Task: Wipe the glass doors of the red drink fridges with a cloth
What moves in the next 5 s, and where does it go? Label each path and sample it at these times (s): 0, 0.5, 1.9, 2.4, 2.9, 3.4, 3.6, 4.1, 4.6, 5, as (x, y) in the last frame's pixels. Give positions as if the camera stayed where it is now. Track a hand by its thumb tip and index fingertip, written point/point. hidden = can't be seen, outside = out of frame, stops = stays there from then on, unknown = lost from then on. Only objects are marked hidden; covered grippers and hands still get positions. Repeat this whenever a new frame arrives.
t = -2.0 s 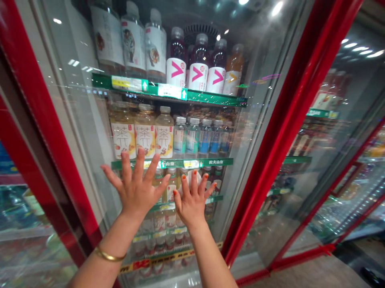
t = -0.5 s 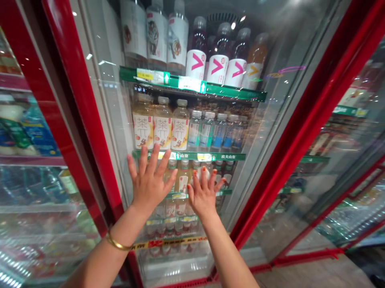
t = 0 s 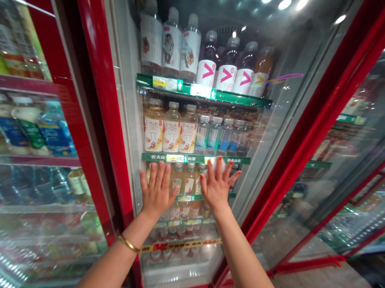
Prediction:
white wiping cloth: (218, 166) (207, 147) (210, 151) (255, 166) (249, 176) (236, 184) (243, 183) (243, 179) (234, 169) (236, 158)
left hand: (179, 183)/(169, 166) (178, 194)/(171, 184) (167, 204)/(163, 194) (181, 170)/(179, 155) stops
right hand: (201, 172)/(205, 157) (185, 155)/(180, 136) (193, 165)/(185, 147) (242, 164)/(268, 157) (237, 176)/(262, 172) (233, 186)/(248, 174) (235, 183)/(257, 178) (226, 182)/(245, 171) (210, 176)/(225, 160) (202, 171)/(217, 148)

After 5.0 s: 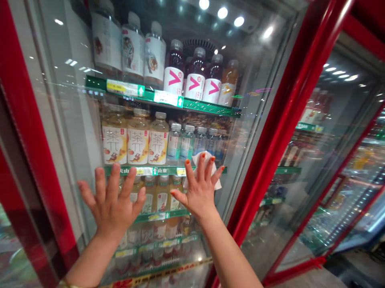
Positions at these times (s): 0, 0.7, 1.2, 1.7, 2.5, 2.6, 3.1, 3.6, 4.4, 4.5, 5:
white wiping cloth: (206, 170) (231, 175) (230, 177) (240, 162) (203, 174) (213, 156) (181, 133) (172, 134) (168, 179) (178, 156) (146, 173)
left hand: (144, 189)/(134, 173) (144, 188)/(135, 173) (187, 170)/(196, 149) (186, 169)/(195, 150) (138, 188)/(129, 171) (133, 189)/(122, 173) (129, 193)/(118, 178) (123, 204)/(107, 192) (147, 227)/(136, 210) (147, 226)/(135, 209) (148, 247)/(141, 237)
right hand: (170, 187)/(185, 160) (209, 178)/(233, 165) (207, 180)/(226, 164) (215, 169)/(238, 149) (178, 184)/(183, 166) (187, 165)/(204, 146) (156, 145)/(157, 115) (143, 153)/(142, 124) (144, 204)/(128, 190) (150, 178)/(143, 155) (119, 210)/(94, 194)

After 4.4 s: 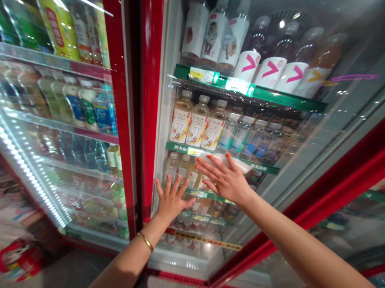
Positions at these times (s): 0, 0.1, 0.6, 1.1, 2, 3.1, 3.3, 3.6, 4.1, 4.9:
white wiping cloth: (226, 163) (243, 144) (209, 153) (269, 167) (232, 209) (244, 209) (278, 201) (260, 203) (236, 196) (189, 167)
left hand: (192, 196)/(189, 180) (193, 196)/(188, 180) (190, 212)/(186, 202) (180, 195)/(182, 185) (190, 182)/(191, 171) (187, 183)/(190, 172) (186, 182)/(190, 172) (187, 183)/(191, 172) (185, 183)/(189, 173) (183, 208)/(186, 196)
right hand: (202, 178)/(192, 163) (210, 158)/(209, 137) (184, 176)/(173, 159) (237, 172)/(247, 154) (217, 207)/(234, 203) (225, 207)/(232, 196) (258, 200)/(282, 195) (239, 203)/(258, 198) (217, 201)/(223, 190) (175, 180)/(164, 167)

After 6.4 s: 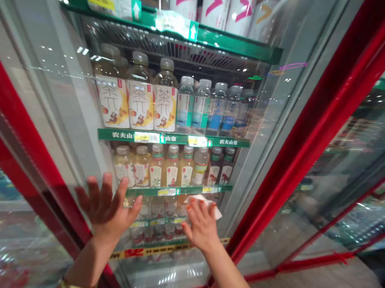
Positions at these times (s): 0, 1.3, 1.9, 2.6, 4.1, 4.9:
white wiping cloth: (203, 207) (186, 246) (186, 248) (163, 249) (168, 255) (188, 257)
left hand: (138, 193)/(125, 180) (157, 239)/(153, 242) (156, 240)/(153, 239) (129, 273)/(121, 267) (140, 265)/(128, 267) (167, 250)/(165, 248)
right hand: (186, 217)/(182, 201) (171, 254)/(170, 248) (168, 261)/(163, 252) (146, 269)/(139, 256) (155, 264)/(143, 262) (183, 253)/(191, 251)

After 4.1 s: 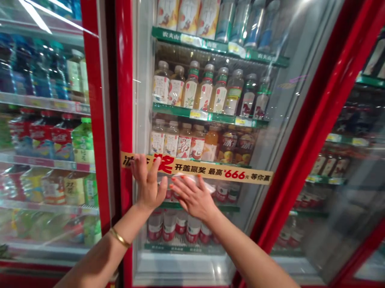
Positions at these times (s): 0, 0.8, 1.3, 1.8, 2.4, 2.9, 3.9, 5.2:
white wiping cloth: (196, 185) (218, 197) (225, 188) (244, 187) (240, 161) (226, 174) (219, 153) (209, 156)
left hand: (167, 178)/(160, 161) (194, 182)/(196, 165) (199, 188)/(196, 167) unknown
right hand: (179, 195)/(169, 183) (210, 198)/(223, 185) (210, 186)/(231, 173) (221, 187)/(233, 171) (218, 174)/(236, 153) (208, 182)/(219, 163) (199, 168)/(206, 147) (195, 169)/(191, 152)

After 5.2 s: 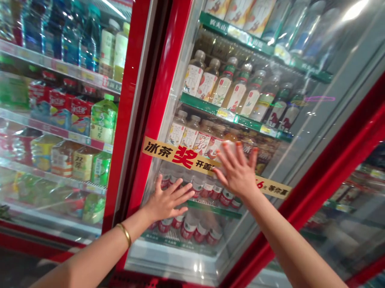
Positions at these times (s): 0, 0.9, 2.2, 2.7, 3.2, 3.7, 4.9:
white wiping cloth: (232, 158) (233, 204) (222, 180) (193, 149) (186, 147) (203, 148) (200, 125)
left hand: (187, 205)/(193, 192) (211, 195)/(222, 177) (206, 219)/(218, 199) (200, 160)/(194, 146) (205, 176)/(208, 143) (214, 170)/(221, 141) (214, 152)/(224, 128)
right hand: (213, 167)/(213, 150) (216, 201)/(240, 195) (212, 192)/(229, 178) (230, 170)/(239, 154) (229, 171)/(239, 153) unknown

